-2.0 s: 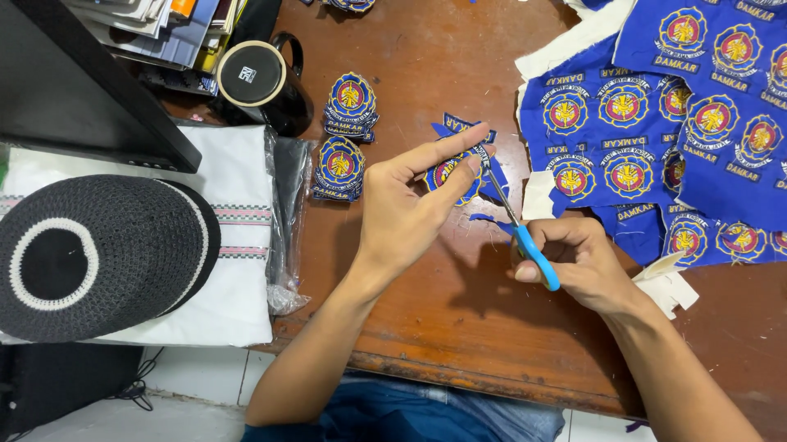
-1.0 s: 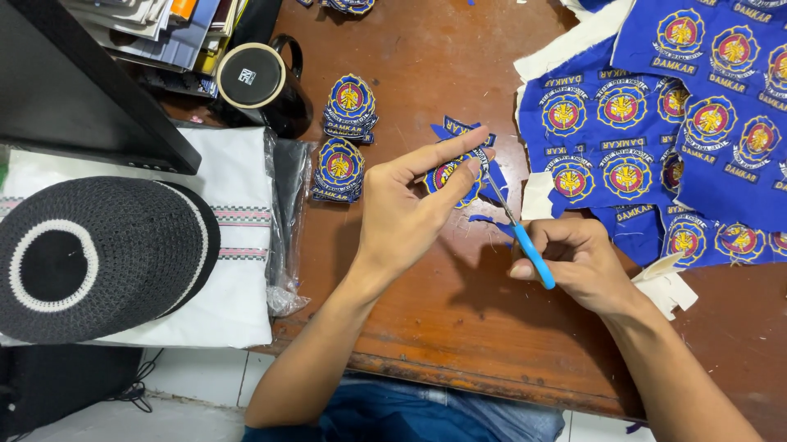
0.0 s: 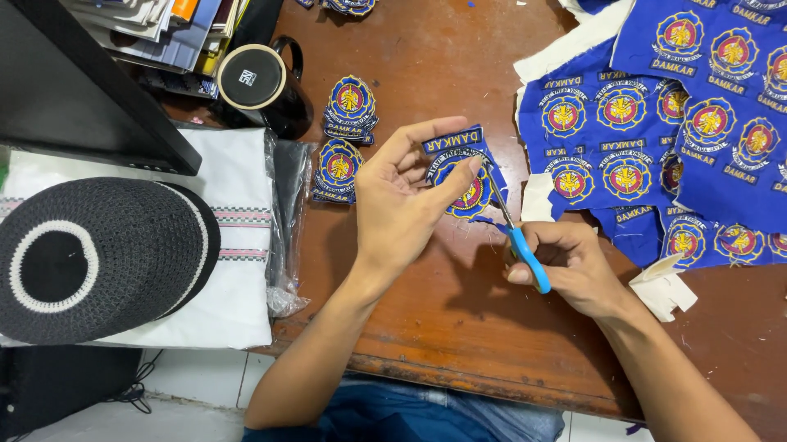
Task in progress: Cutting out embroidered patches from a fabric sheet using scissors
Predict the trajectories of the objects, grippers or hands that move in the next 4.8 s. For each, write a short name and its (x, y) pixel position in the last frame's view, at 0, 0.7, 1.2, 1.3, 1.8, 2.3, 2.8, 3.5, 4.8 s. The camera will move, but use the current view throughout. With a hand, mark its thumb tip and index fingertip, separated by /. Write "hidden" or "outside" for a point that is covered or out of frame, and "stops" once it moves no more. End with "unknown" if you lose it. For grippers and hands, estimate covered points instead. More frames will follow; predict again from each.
left hand: (478, 162)/(462, 123) (480, 165)/(457, 133) (479, 166)/(454, 135) (478, 166)/(453, 135) (477, 164)/(452, 135) (479, 166)/(455, 134) (480, 166)/(455, 133) (477, 164)/(453, 133) (470, 166)/(456, 144)

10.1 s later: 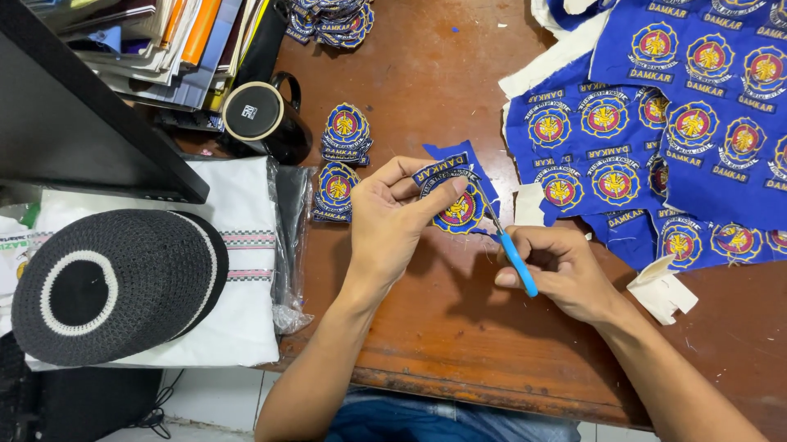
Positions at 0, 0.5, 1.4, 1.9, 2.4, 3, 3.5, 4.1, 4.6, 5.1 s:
blue-handled scissors: (503, 235) (501, 235) (562, 192) (563, 190) (561, 194) (561, 193) (548, 197) (519, 216) (512, 229) (498, 239)
embroidered DAMKAR patch: (451, 194) (447, 190) (499, 222) (498, 221) (501, 225) (497, 228) (477, 213) (451, 194) (445, 191) (437, 194)
left hand: (467, 181)/(446, 167) (463, 178)/(443, 164) (518, 212)/(501, 197) (520, 212)/(502, 198) (524, 215)/(504, 203) (517, 219)/(500, 200) (492, 199)/(474, 184) (475, 180)/(460, 168) (463, 178)/(450, 164) (457, 181)/(444, 171)
right hand: (492, 277)/(522, 283) (494, 276)/(525, 283) (529, 218)/(566, 237) (532, 218)/(566, 238) (529, 219)/(560, 242) (525, 226)/(563, 249) (513, 222)/(552, 246) (502, 258)/(512, 255) (501, 272)/(525, 279) (492, 281)/(527, 275)

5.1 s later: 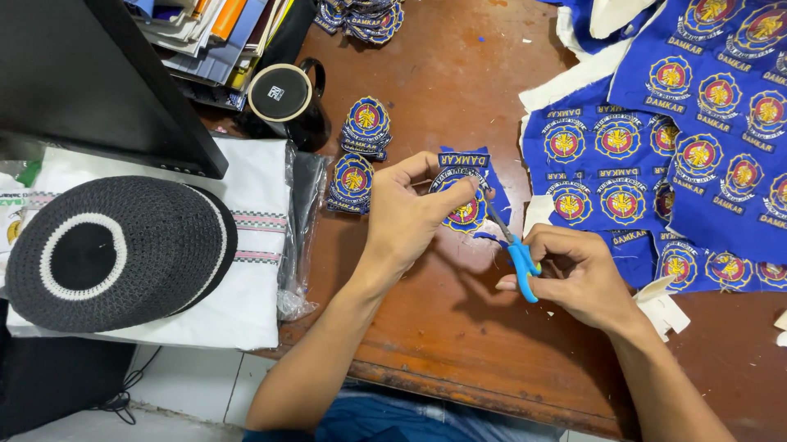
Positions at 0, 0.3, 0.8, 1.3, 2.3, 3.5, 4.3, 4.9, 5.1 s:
embroidered DAMKAR patch: (461, 193) (462, 192) (480, 191) stops
right hand: (503, 283)/(538, 281) (507, 285)/(539, 285) (515, 281)/(515, 289) (507, 282)/(515, 284) (501, 283)/(513, 286) (502, 282)/(517, 284) stops

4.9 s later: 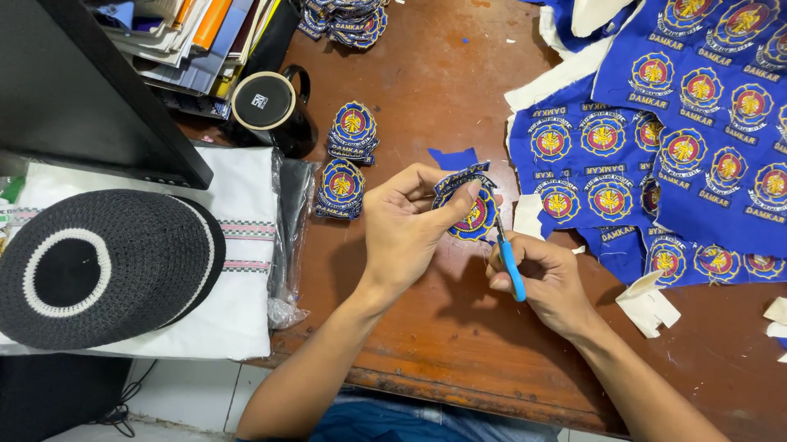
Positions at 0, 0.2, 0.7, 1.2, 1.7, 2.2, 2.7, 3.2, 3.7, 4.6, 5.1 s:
left hand: (480, 188)/(465, 180) (478, 187)/(463, 179) (480, 188)/(464, 179) (480, 189)/(464, 180) (471, 181)/(457, 177) (474, 181)/(465, 163) (474, 185)/(470, 164) (477, 185)/(466, 172) (474, 185)/(463, 174) (475, 179)/(460, 162) (467, 181)/(459, 161)
right hand: (486, 279)/(511, 285) (485, 282)/(509, 286) (486, 280)/(511, 286) (484, 280)/(509, 286) (491, 276)/(514, 287) (517, 280)/(512, 290) (521, 278)/(512, 292) (498, 286)/(512, 288) (495, 285)/(511, 286) (500, 281)/(520, 286) (498, 268)/(515, 281)

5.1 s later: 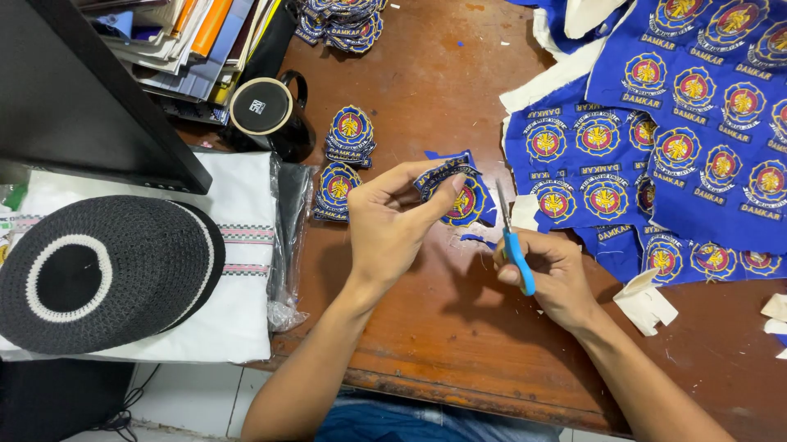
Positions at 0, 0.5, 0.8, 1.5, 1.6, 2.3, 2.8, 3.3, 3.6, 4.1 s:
blue-handled scissors: (509, 235) (538, 217) (524, 226) (517, 230) (521, 230) (519, 223) (518, 223) (517, 224) (521, 219) (516, 225)
embroidered DAMKAR patch: (453, 192) (476, 173) (470, 152) (467, 168) (468, 167) (467, 171) (462, 174) (460, 174) (457, 171) (460, 166)
left hand: (461, 181)/(453, 162) (472, 196)/(483, 180) (464, 214)/(480, 159) (470, 193)/(475, 172) (471, 195)/(473, 173) (470, 198)/(482, 173) (467, 198)/(476, 175) (465, 198)/(475, 174) (467, 191)/(471, 169) (471, 191)/(471, 170)
right hand: (494, 267)/(511, 279) (517, 246)/(523, 264) (507, 261)/(523, 275) (522, 244)/(542, 246) (532, 239)/(555, 242) (524, 244)/(560, 242) (523, 240)/(558, 243) (520, 240)/(555, 245) (527, 234)/(561, 244) (523, 247)/(557, 246)

